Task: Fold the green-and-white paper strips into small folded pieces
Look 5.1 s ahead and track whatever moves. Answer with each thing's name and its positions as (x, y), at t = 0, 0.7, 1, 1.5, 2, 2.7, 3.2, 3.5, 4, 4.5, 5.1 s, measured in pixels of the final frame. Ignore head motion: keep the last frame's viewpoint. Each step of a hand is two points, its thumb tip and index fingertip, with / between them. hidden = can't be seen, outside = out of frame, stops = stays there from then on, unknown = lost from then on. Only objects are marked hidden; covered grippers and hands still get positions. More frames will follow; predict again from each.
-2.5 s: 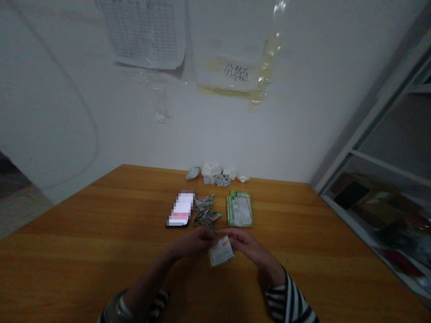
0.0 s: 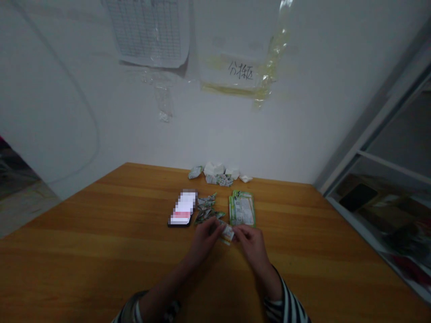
green-and-white folded paper piece: (228, 234) (226, 236) (227, 236) (227, 235) (228, 235) (227, 235) (228, 235) (228, 242) (225, 234) (226, 231) (231, 224)
left hand: (225, 226)/(220, 234) (224, 226)/(221, 234) (225, 226)/(221, 234) (225, 228)/(222, 235) (226, 226)/(221, 225) (223, 227)/(225, 229) (223, 228)/(223, 231) (227, 233)/(230, 237) (225, 227)/(224, 231) (223, 220)/(232, 224) (229, 229)/(234, 219)
right hand: (233, 228)/(231, 238) (233, 233)/(231, 244) (233, 233)/(231, 244) (231, 230)/(229, 243) (233, 229)/(231, 244) (227, 233)/(225, 245) (221, 236)/(219, 239) (221, 245)/(220, 253) (222, 235)/(221, 238) (238, 236)/(227, 230) (231, 228)/(230, 232)

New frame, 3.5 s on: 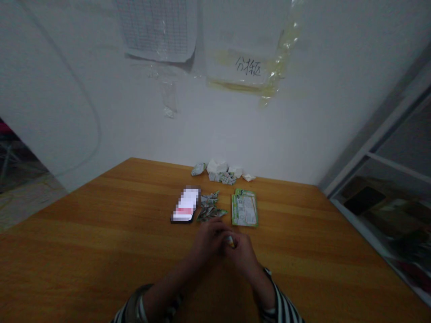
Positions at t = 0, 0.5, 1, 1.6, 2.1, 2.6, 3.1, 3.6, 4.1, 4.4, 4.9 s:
green-and-white folded paper piece: (230, 240) (227, 232) (229, 229) (233, 222) (232, 225) (235, 228) (233, 229) (226, 226) (228, 230) (230, 229) (232, 224)
left hand: (230, 231)/(232, 235) (227, 225)/(226, 228) (226, 218)/(234, 223) (232, 227)/(236, 217) (229, 222)/(234, 220) (228, 225)/(229, 209) (226, 221)/(226, 211) (223, 219)/(222, 211) (224, 217)/(227, 213) (230, 225)/(230, 228) (230, 222)/(222, 227)
right hand: (223, 243)/(221, 251) (224, 233)/(223, 236) (240, 234)/(229, 229) (233, 227)/(232, 230) (234, 225)/(235, 233) (231, 228)/(229, 230) (229, 229)/(226, 233) (223, 235)/(226, 216) (232, 230)/(231, 234) (233, 228)/(233, 231) (235, 226)/(236, 228)

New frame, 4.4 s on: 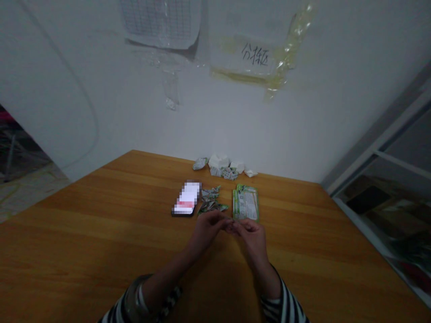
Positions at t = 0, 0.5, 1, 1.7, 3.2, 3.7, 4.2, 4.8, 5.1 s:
green-and-white folded paper piece: (230, 224) (232, 219) (231, 220) hidden (234, 224) (236, 229) (233, 235) (238, 233) (234, 225)
left hand: (231, 220)/(230, 223) (231, 217)/(223, 222) (232, 220)/(228, 217) (222, 209)/(221, 212) (233, 221)/(229, 234) (232, 227)/(237, 224) (231, 227)/(226, 242) (233, 229)/(237, 227) (230, 230)/(235, 231)
right hand: (234, 223)/(233, 226) (236, 221)/(236, 223) (235, 222)/(236, 215) unknown

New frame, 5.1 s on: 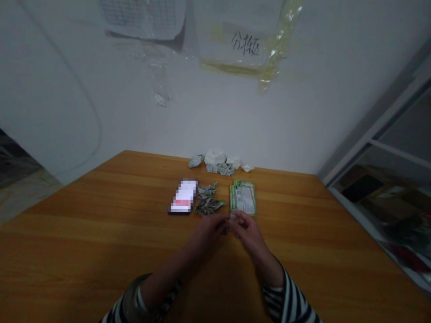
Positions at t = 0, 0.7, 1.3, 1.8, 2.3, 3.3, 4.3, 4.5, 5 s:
left hand: (228, 225)/(232, 226) (229, 225)/(238, 217) (233, 224)/(237, 223) (226, 219)/(231, 216) (228, 223)/(231, 208) (229, 222)/(232, 216) (228, 222)/(230, 208) stops
right hand: (231, 219)/(229, 217) (237, 214)/(232, 212) (237, 215)/(231, 214) (231, 220)/(225, 227) (232, 224)/(230, 209) (233, 220)/(232, 216) (240, 216)/(239, 221) stops

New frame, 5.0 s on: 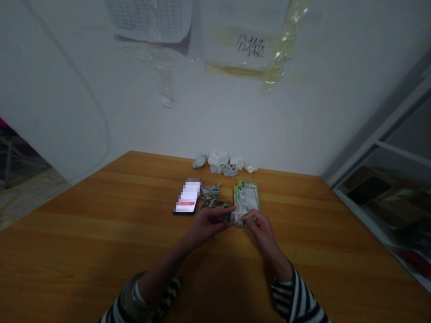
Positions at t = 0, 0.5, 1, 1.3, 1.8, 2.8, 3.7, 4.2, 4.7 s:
green-and-white folded paper piece: (238, 216) (235, 216) (232, 217) (231, 213) (232, 215) (236, 223) (235, 229) (233, 222) (233, 217)
left hand: (233, 225)/(236, 208) (229, 214)/(231, 211) (234, 224)/(235, 213) (228, 216)/(230, 201) (231, 220)/(234, 207) (231, 225)/(236, 222) (235, 225)/(237, 235) (231, 230)/(237, 224) (232, 218)/(232, 202)
right hand: (246, 218)/(243, 221) (243, 216)/(238, 211) (238, 222)/(236, 213) (242, 218)/(240, 213) (239, 220)/(238, 211) (240, 221)/(237, 221) (244, 218)/(242, 223) (233, 226)/(232, 218) (243, 222)/(238, 222)

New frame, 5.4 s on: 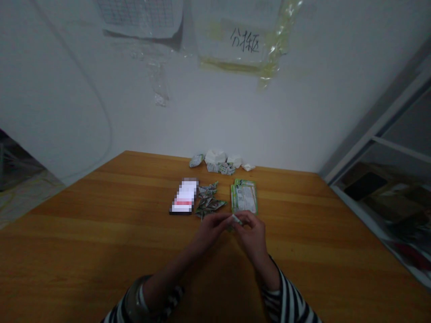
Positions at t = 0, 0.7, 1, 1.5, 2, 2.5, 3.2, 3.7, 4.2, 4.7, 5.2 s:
green-and-white folded paper piece: (234, 221) (227, 212) (231, 219) (230, 224) (229, 221) (230, 221) (231, 213) (234, 221) stops
left hand: (232, 220)/(237, 218) (227, 212)/(228, 203) (230, 221)/(233, 208) (231, 220)/(235, 216) (227, 218)/(228, 214) (228, 218)/(226, 220) (224, 219)/(227, 223) (228, 220)/(232, 220) (228, 222)/(230, 215) (228, 223)/(228, 219) (229, 218)/(227, 217)
right hand: (232, 221)/(234, 216) (237, 218)/(233, 219) (235, 217)/(237, 210) (231, 222)/(234, 218) (227, 223)/(227, 230) (235, 222)/(236, 215) (235, 216)/(236, 206) (237, 222)/(233, 217) (237, 222)/(231, 214) (237, 219)/(236, 212) (239, 218)/(240, 222)

